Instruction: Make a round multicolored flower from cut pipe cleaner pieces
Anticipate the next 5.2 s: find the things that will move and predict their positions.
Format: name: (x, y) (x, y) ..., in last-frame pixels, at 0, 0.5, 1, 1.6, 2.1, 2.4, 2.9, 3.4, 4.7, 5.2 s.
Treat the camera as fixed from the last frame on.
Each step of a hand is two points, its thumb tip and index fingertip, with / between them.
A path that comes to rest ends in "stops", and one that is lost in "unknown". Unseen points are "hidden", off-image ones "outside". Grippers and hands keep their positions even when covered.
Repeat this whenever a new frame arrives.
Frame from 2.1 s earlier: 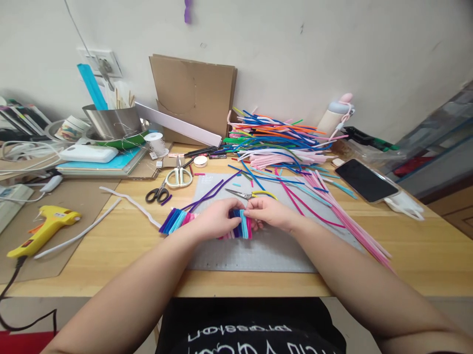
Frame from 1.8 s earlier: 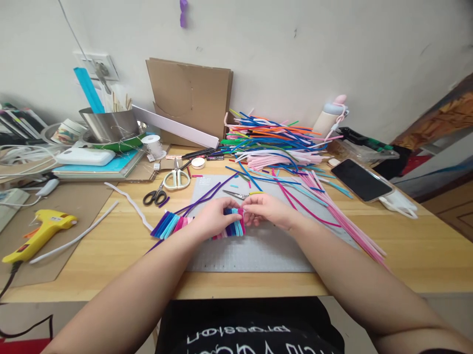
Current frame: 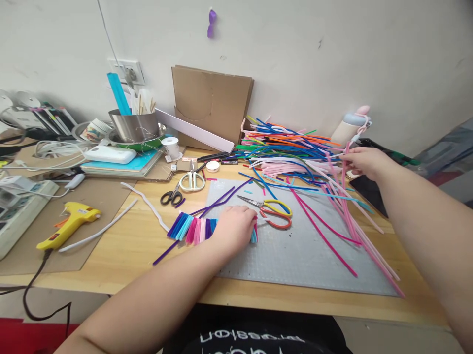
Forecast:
multicolored pipe cleaner fringe on white stem: (200, 230) (199, 231) (197, 229) (201, 225) (206, 225) (205, 225) (205, 223) (206, 222) (202, 226) (203, 225)
long pink pipe cleaner: hidden (355, 141) (353, 100) (262, 209) (263, 211) (262, 210) (263, 211) (264, 212) (270, 217) (266, 209)
left hand: (255, 220)/(257, 220) (253, 221)/(258, 216) (254, 217)/(256, 216) (259, 206)/(255, 207) (263, 209)/(258, 209) (263, 209)/(258, 211) (264, 211)/(258, 214) (264, 212)/(257, 214) (260, 216)/(258, 220) (262, 219)/(258, 218)

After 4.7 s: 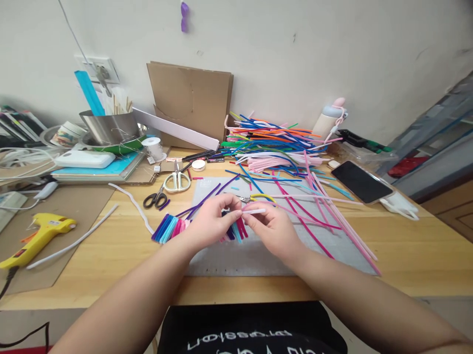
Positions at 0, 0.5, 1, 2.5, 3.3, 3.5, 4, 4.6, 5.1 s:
multicolored pipe cleaner fringe on white stem: (183, 227) (184, 226) (203, 241) (208, 246) (206, 245) (205, 245) (202, 245) (202, 246) (201, 241)
long pink pipe cleaner: (253, 211) (248, 205) (248, 190) (219, 169) (223, 277) (226, 280) (235, 280) (242, 282) (247, 278)
left hand: (242, 211)/(241, 215) (245, 214)/(241, 214) (249, 217)/(237, 212) (248, 211)/(244, 214) (246, 209)/(240, 211) (246, 213)/(241, 214) (244, 214)/(240, 214) (245, 218)/(240, 222) (231, 200)/(228, 206)
right hand: (244, 215)/(241, 214) (247, 216)/(246, 225) (248, 220)/(242, 225) (245, 215)/(251, 218) (240, 210)/(246, 212) (240, 214)/(248, 216) (241, 214)/(247, 217) (243, 219)/(247, 224) (234, 221)/(239, 227)

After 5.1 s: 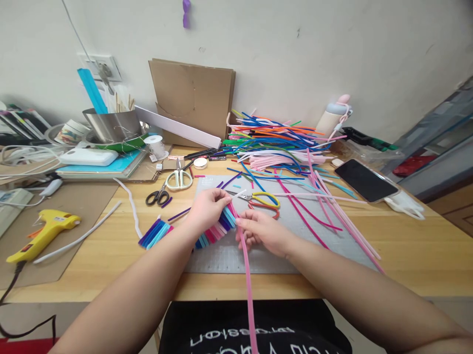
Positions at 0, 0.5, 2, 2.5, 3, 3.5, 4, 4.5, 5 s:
multicolored pipe cleaner fringe on white stem: (202, 239) (203, 237) (204, 235) (203, 234) (205, 236) (200, 230) (203, 234) (205, 240) (205, 233)
long pink pipe cleaner: (248, 275) (303, 243) (277, 264) (276, 266) (278, 260) (263, 230) (258, 204) (248, 191) (219, 170)
left hand: (232, 198)/(230, 204) (230, 196)/(228, 203) (236, 196)/(230, 201) (236, 196)/(232, 200) (237, 199)/(234, 203) (230, 191)/(225, 197) (236, 208)/(233, 210) (242, 222)/(240, 221) (239, 200)/(232, 201)
right hand: (235, 219)/(240, 225) (247, 213)/(243, 210) (239, 214)/(243, 216) (239, 217)/(243, 217) (241, 218)/(245, 219) (282, 228)/(278, 259) (245, 216)/(242, 228) (236, 236)/(245, 254) (238, 214)/(239, 227)

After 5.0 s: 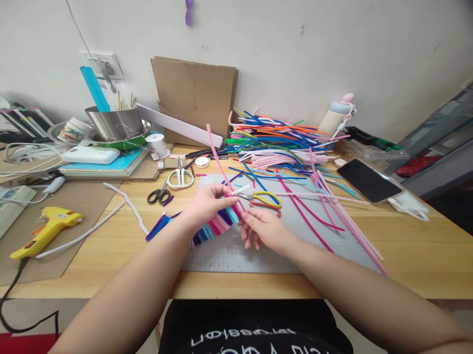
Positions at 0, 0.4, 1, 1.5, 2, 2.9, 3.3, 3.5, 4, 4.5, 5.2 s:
long pink pipe cleaner: (221, 169) (230, 169) (232, 178) (237, 186) (238, 180) (226, 165) (230, 168) (230, 171) (245, 176) (239, 179) (239, 180)
left hand: (240, 199)/(233, 200) (240, 201)/(234, 202) (241, 203)/(237, 199) (246, 209)/(240, 207) (245, 212)/(242, 207) (241, 199)/(235, 197) (240, 201)/(237, 202) (242, 205)/(238, 207) (244, 215)/(240, 214) (244, 216)/(241, 212) (246, 219)/(241, 222)
right hand: (240, 213)/(240, 226) (240, 217)/(245, 234) (239, 221)/(246, 237) (242, 213)/(241, 224) (242, 213)/(243, 220) (238, 219)/(244, 231) (239, 219)/(245, 231) (243, 211)/(244, 221) (243, 212)/(246, 213) stops

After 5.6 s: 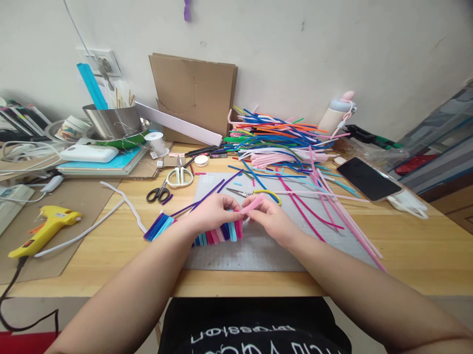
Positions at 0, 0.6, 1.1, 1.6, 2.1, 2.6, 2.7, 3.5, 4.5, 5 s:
multicolored pipe cleaner fringe on white stem: (204, 238) (183, 223) (205, 238) (205, 236) (204, 235) stops
long pink pipe cleaner: (251, 206) (269, 261) (275, 260) (273, 257) (264, 252) (258, 230) (258, 228) (243, 207) (253, 226) (260, 227)
left hand: (243, 215)/(240, 218) (240, 210)/(241, 211) (242, 211)/(243, 213) (247, 210)/(242, 213) (241, 203)/(239, 208) (237, 194)/(231, 198) (240, 195)/(234, 198) (238, 193)/(233, 198) (241, 199)/(236, 199) (237, 195)/(232, 196)
right hand: (244, 208)/(245, 208) (242, 211)/(244, 216) (241, 213)/(245, 217) (240, 215)/(244, 214) (240, 216)/(245, 216) (240, 213)/(243, 223) (241, 214)/(245, 227) (241, 210)/(243, 217) (241, 211)/(243, 222) (243, 208)/(245, 210)

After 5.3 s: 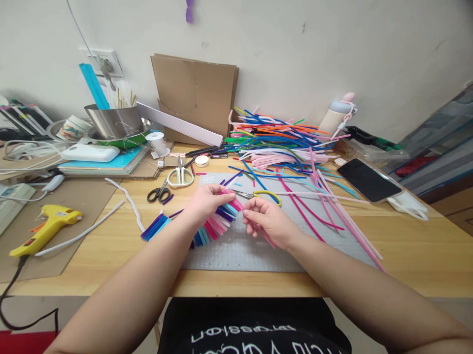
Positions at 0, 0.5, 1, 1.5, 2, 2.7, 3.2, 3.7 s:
long pink pipe cleaner: (257, 227) (258, 228) (235, 208) (251, 193) (237, 201) (236, 198) stops
left hand: (238, 196)/(233, 197) (239, 198)/(234, 199) (241, 208)/(238, 207) (239, 196)/(235, 197) (244, 204)/(241, 205) (242, 202)/(237, 199) (240, 195)/(234, 196) (241, 197)/(234, 198)
right hand: (242, 210)/(246, 211) (241, 214)/(246, 213) (241, 223)/(241, 226) (252, 198)/(251, 211) (243, 210)/(243, 221) (242, 215)/(242, 225) (242, 208)/(244, 218) (242, 210)/(244, 222)

